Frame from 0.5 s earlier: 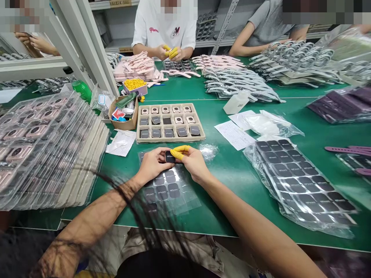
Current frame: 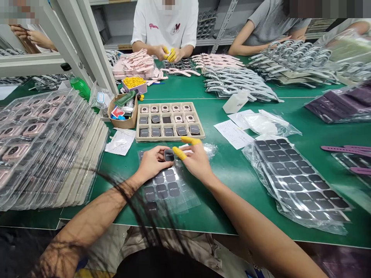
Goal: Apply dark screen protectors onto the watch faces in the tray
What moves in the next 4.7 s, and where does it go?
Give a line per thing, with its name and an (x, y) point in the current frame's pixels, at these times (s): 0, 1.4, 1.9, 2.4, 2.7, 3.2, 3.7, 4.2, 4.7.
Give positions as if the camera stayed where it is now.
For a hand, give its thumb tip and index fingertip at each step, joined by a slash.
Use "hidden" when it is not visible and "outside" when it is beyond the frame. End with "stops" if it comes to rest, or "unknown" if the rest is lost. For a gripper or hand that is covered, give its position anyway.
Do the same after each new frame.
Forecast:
square smartwatch body: (169, 155) (166, 118) stops
square smartwatch body: (179, 119) (175, 120) (169, 148) (169, 151) (169, 149) (168, 147) (168, 149) (168, 151) (169, 153)
small white wiping cloth: hidden (184, 155) (184, 150) (185, 144) (186, 152) (185, 150) (181, 150) (176, 150) (172, 150)
left hand: (173, 164)/(170, 151) (169, 158)/(164, 147) (173, 155)/(166, 140) (174, 159)/(167, 141) (175, 157)/(169, 146) (173, 156)/(166, 145) (174, 160)/(166, 148) (174, 161)/(167, 149) (174, 163)/(168, 149)
right hand: (174, 149)/(178, 141) (176, 121)/(179, 120) (163, 147)/(165, 149) (164, 152)/(163, 151) (186, 141)/(186, 142) (177, 153)/(175, 153) (162, 153)/(158, 152) (169, 151)/(168, 149) (172, 146)/(172, 146)

